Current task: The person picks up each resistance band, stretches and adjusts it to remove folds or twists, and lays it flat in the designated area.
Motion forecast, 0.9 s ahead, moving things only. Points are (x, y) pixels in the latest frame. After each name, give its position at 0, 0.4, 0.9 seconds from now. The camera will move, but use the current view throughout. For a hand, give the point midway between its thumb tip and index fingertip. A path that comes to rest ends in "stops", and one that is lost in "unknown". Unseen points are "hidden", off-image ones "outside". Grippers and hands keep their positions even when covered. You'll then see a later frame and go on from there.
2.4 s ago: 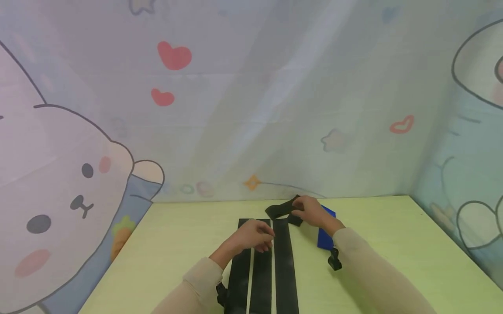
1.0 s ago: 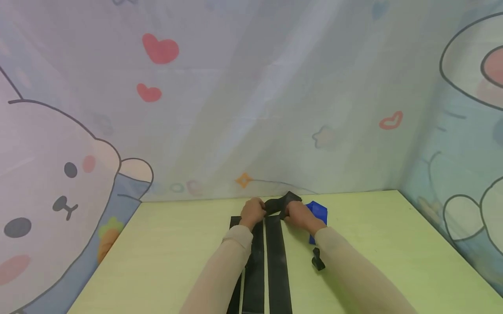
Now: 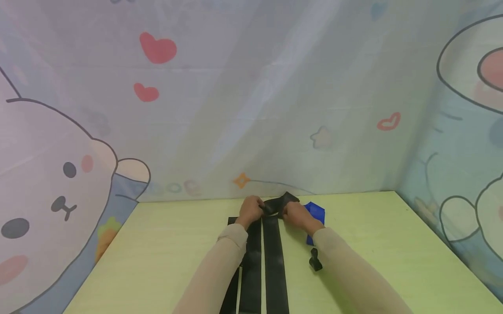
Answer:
right hand: (283, 215) (283, 210) (282, 197)

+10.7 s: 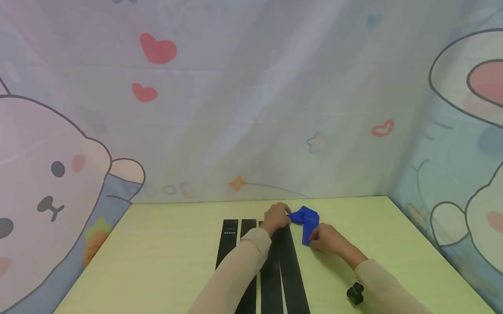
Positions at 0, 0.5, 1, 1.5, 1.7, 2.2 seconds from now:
blue resistance band: (310, 217) (308, 219) (314, 221) (310, 235) (311, 237) (312, 248)
left hand: (286, 213) (290, 207) (295, 203) (293, 199) stops
right hand: (306, 240) (307, 226) (319, 213) (329, 227) (328, 235) (323, 268)

